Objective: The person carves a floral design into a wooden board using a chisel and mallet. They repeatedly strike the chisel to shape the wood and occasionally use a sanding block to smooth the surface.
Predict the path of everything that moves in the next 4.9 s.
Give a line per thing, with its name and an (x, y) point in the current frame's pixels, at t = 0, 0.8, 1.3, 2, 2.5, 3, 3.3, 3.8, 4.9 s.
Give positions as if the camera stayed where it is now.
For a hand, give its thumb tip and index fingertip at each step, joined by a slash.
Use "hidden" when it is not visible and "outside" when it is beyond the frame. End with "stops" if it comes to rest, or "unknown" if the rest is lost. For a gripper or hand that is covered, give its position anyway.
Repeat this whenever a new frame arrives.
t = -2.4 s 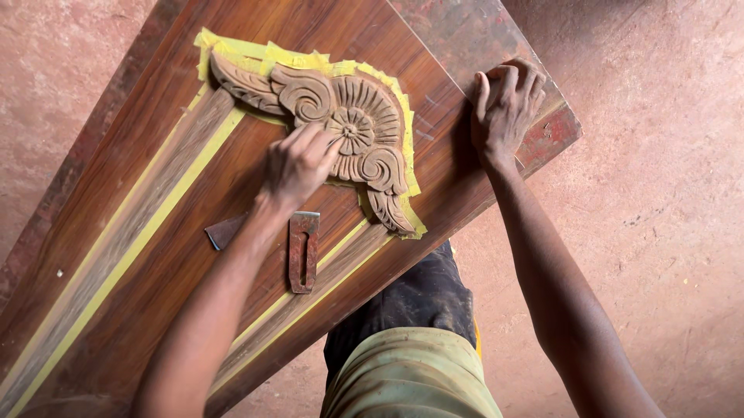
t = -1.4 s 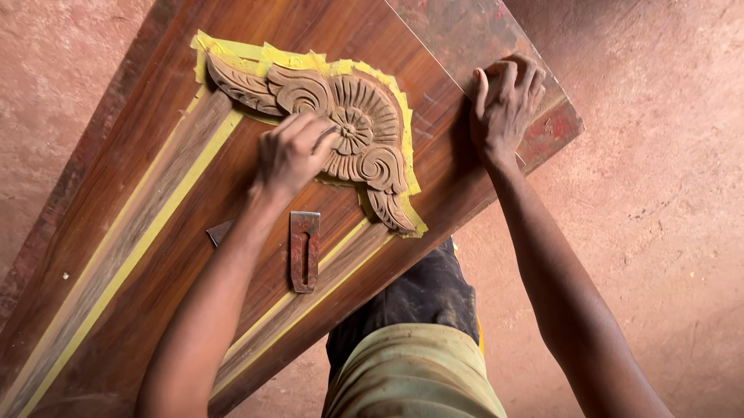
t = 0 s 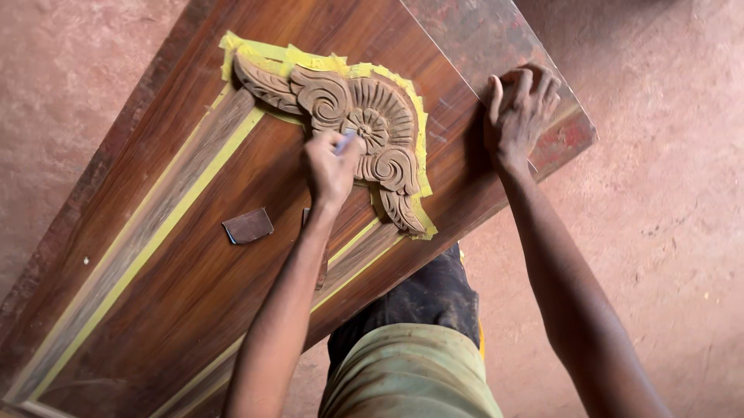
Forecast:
small folded sandpaper piece: (345, 142) (354, 123) (361, 156) (367, 146) (370, 146) (326, 149) (357, 141) (325, 155) (298, 359)
left hand: (354, 130)/(347, 144) (360, 136)/(354, 131) (353, 154)/(365, 138) (350, 154)/(363, 135) (351, 155)/(363, 136) (324, 144)/(328, 148) (365, 140)/(355, 142) (342, 140)/(337, 147) (379, 164)/(356, 160)
right hand: (496, 71)/(515, 70) (497, 75)/(512, 73) (494, 74)/(513, 71) (492, 72)/(512, 72) (492, 70)/(510, 73) (495, 69)/(510, 75) (496, 72)/(511, 74) (492, 71)/(510, 71) (395, 239)/(401, 214)

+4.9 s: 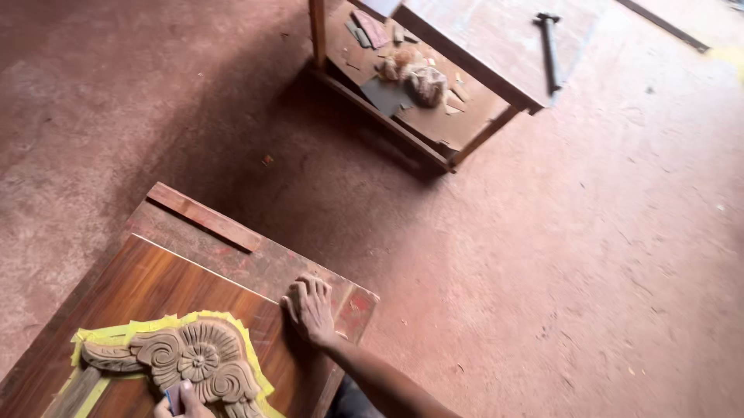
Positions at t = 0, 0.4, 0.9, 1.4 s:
small folded sandpaper piece: (174, 399) (179, 362) (184, 329) (280, 331)
rusty slotted metal plane blade: hidden hidden (200, 316) (270, 326)
left hand: (291, 251)/(276, 245) (231, 321)/(210, 320) (207, 327)/(172, 328) (289, 335)/(288, 334)
right hand: (292, 314)/(302, 295) (396, 322)/(401, 312) (429, 305)/(433, 302) (309, 319)/(306, 303)

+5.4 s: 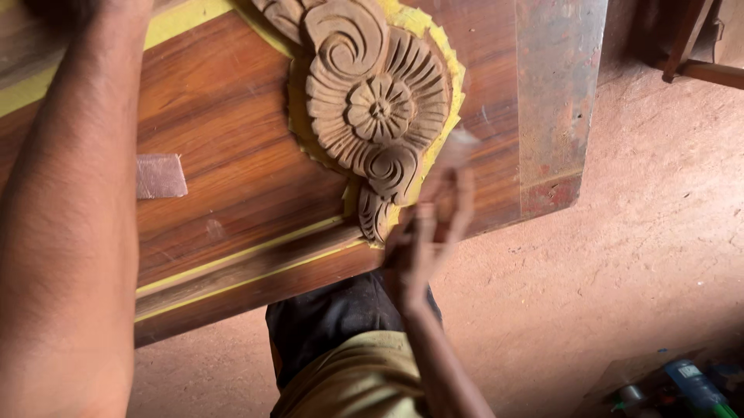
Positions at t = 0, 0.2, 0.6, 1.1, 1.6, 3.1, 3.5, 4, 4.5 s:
small folded sandpaper piece: hidden hidden (363, 122) (422, 112) (426, 103) (427, 124) (398, 142) (352, 172) (351, 273)
rusty slotted metal plane blade: (445, 172) (505, 179) (558, 126) (563, 114) (560, 114) (559, 123) (558, 114) (536, 114) (514, 157)
right hand: (419, 199)/(464, 166) (490, 188)/(538, 170) (519, 140)/(559, 129) (514, 133)/(545, 126) (514, 130)/(540, 127) (521, 131)/(540, 130) (519, 129)/(540, 127) (500, 129)/(531, 119) (447, 216)/(478, 189)

